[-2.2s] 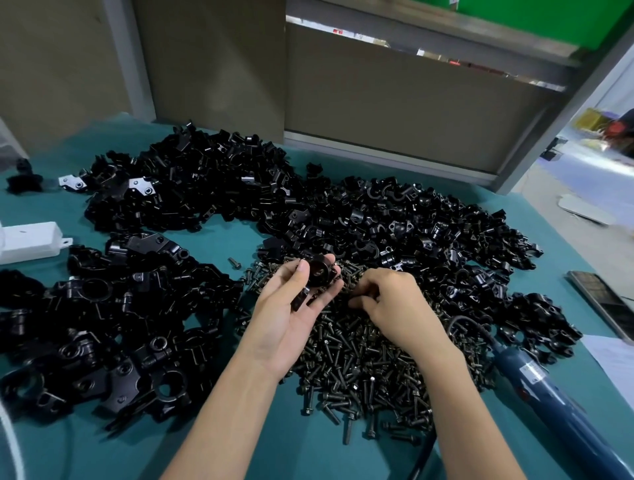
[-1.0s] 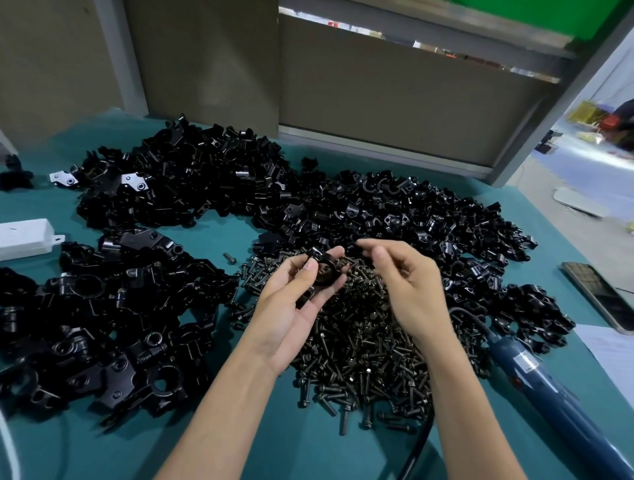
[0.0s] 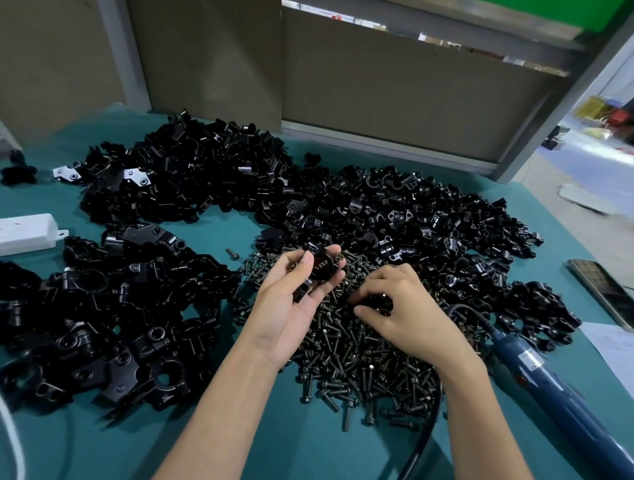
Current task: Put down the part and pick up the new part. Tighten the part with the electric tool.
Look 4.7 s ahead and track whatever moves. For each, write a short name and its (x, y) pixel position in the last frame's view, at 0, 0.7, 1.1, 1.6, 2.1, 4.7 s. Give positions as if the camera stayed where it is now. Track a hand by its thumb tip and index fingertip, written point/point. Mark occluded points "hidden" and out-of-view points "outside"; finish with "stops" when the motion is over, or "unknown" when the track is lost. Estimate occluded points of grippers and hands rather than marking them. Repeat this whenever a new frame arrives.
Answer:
black metal clamp assembly: (319, 266) (305, 260) (304, 259) (305, 261) (311, 264) (328, 276)
blue electric screwdriver: (562, 404) (562, 404) (562, 404) (562, 404) (562, 404) (537, 136)
dark steel bolt: (334, 259) (318, 251) (317, 250) (318, 252) (323, 255) hidden
left hand: (311, 254)/(318, 255) (296, 247)/(300, 236) (293, 246)/(300, 235) (295, 249)/(301, 241) (301, 251)/(310, 245) (353, 294)/(345, 259)
right hand: (351, 308)/(347, 299) (351, 319)/(330, 307) (326, 350)/(318, 313) (323, 333)/(318, 316) (360, 267)/(351, 251) (486, 123)/(502, 127)

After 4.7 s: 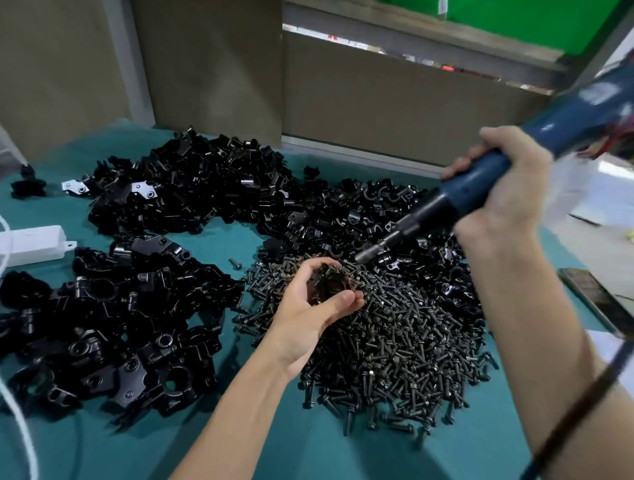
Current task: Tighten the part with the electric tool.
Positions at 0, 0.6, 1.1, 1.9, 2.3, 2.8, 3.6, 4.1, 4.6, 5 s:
black metal clamp assembly: (329, 284) (336, 289) (338, 295) (338, 296) (339, 295) (338, 296) (336, 295) (339, 298) (328, 286) (328, 284)
blue electric screwdriver: (515, 155) (478, 145) (474, 143) (467, 151) (468, 151) (465, 150) (460, 153) (479, 122) (488, 132) (489, 140)
left hand: (353, 300)/(345, 268) (358, 308)/(348, 272) (361, 313)/(352, 278) (363, 314)/(349, 280) (360, 312)/(346, 281) (362, 312)/(344, 282) (363, 311)/(350, 283) (365, 313)/(357, 286) (354, 304)/(344, 274) (354, 302)/(349, 272)
right hand: (473, 142)/(488, 144) (424, 145)/(444, 149) (422, 145)/(442, 148) (418, 154)/(435, 158) (417, 156)/(436, 160) (415, 154)/(433, 159) (411, 156)/(428, 161) (446, 128)/(441, 108) (441, 136)/(447, 123) (438, 144)/(451, 138)

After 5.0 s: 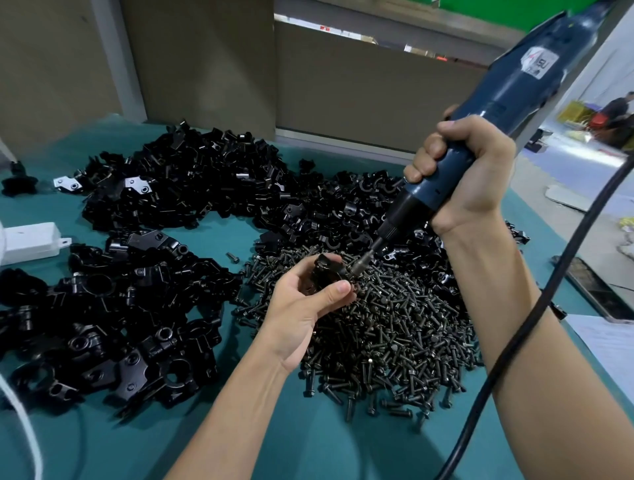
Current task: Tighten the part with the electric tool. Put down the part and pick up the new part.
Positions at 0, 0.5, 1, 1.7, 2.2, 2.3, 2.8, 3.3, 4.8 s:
blue electric screwdriver: (482, 125) (479, 124) (468, 129) (465, 133) (461, 128) (461, 126) (500, 110) hidden hidden
left hand: (352, 292)/(346, 263) (357, 292)/(347, 262) (356, 292)/(346, 262) (350, 290)/(341, 260) (342, 282)/(334, 258) (340, 281)/(335, 259) (354, 287)/(348, 264) unknown
right hand: (433, 133)/(445, 126) (430, 135)/(442, 126) (422, 140)/(437, 132) (418, 143)/(430, 138) (408, 138)/(420, 133) (409, 135)/(418, 130) (423, 141)/(433, 119) unknown

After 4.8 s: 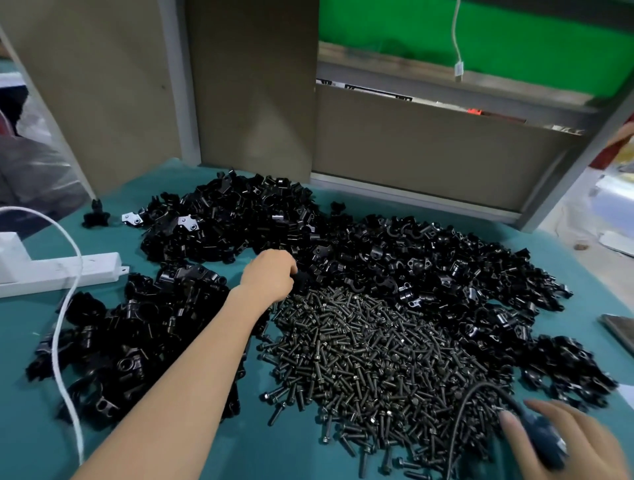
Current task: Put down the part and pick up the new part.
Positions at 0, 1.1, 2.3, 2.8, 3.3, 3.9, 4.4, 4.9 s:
small black clamp cap: hidden (367, 315) (399, 317) (402, 317) (406, 314) (390, 314) (387, 315) (377, 314)
black clamp bracket body: hidden hidden (189, 240) (262, 222) (353, 305) (364, 313) (367, 322) (360, 326)

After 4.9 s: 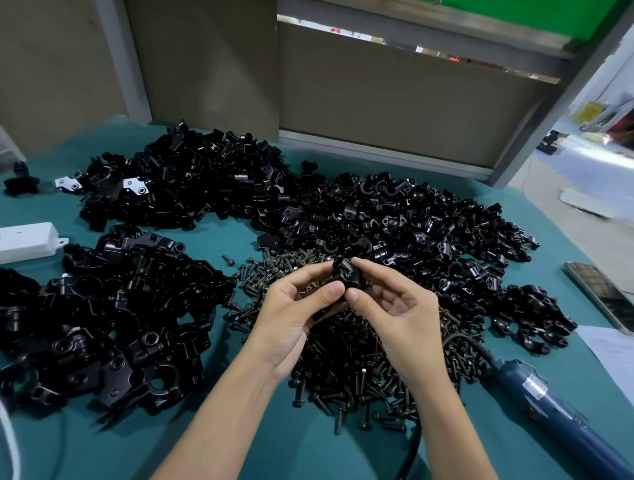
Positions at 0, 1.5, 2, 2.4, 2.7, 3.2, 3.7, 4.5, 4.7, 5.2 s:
small black clamp cap: (350, 273) (305, 264) (298, 260) (297, 260) (297, 260) (294, 259) (310, 266) (280, 250) (277, 251) (310, 263)
black clamp bracket body: (332, 286) (293, 269) (286, 266) (287, 266) (286, 266) (284, 266) (302, 276) (272, 260) (268, 260) (300, 272)
dark steel bolt: hidden hidden hidden hidden hidden hidden (306, 251) (268, 236) (263, 236) (299, 249)
left hand: (345, 288)/(343, 260) (290, 258)/(294, 252) (280, 253)/(288, 245) (280, 253)/(290, 248) (279, 253)/(289, 248) (278, 252)/(288, 248) (296, 257)/(303, 248) (264, 247)/(273, 242) (259, 246)/(270, 243) (293, 256)/(306, 250)
right hand: (349, 294)/(355, 257) (357, 289)/(342, 282) (351, 296)/(348, 295) (367, 277)/(364, 273) (322, 297)/(327, 288) (320, 295)/(326, 296) (325, 246)/(313, 243) (319, 322)/(308, 318) (313, 333)/(299, 313) (340, 269)/(347, 255)

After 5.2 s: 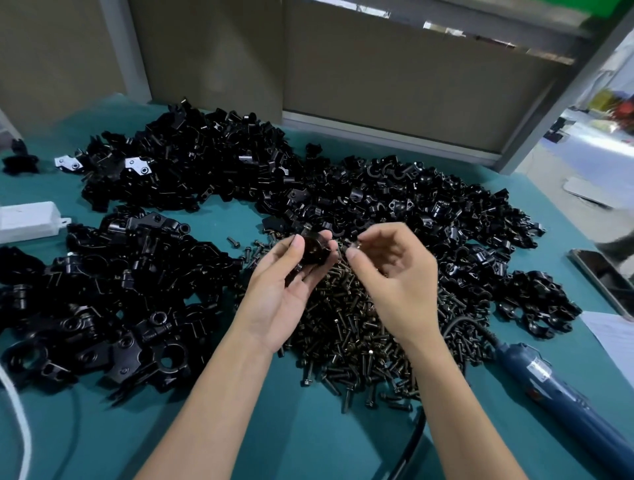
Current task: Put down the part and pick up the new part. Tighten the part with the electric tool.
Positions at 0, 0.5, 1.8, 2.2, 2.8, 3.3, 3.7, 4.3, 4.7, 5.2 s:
blue electric screwdriver: (567, 410) (567, 410) hidden (528, 109) (498, 108) (496, 119) (499, 123) (493, 121) (488, 120) (496, 112)
small black clamp cap: (319, 245) (330, 253) (318, 254) (329, 259) (334, 265) (336, 269) (335, 271) (336, 271) (334, 271) (340, 274)
black clamp bracket body: (308, 254) (319, 264) (304, 264) (314, 267) (321, 273) (322, 277) (321, 279) (323, 279) stops
dark steel bolt: (307, 231) (321, 238) hidden hidden hidden hidden hidden hidden hidden hidden
dark steel bolt: (349, 246) (347, 251) (337, 258) (348, 265) hidden hidden hidden hidden hidden hidden
left hand: (302, 237)/(314, 232) (315, 245)/(331, 240) (337, 270)/(326, 230) (345, 282)/(340, 245) (354, 291)/(346, 255) (363, 296)/(349, 258) (361, 295)/(341, 261) (363, 296)/(341, 263) stops
right hand: (349, 251)/(357, 237) (344, 259)/(352, 255) unknown

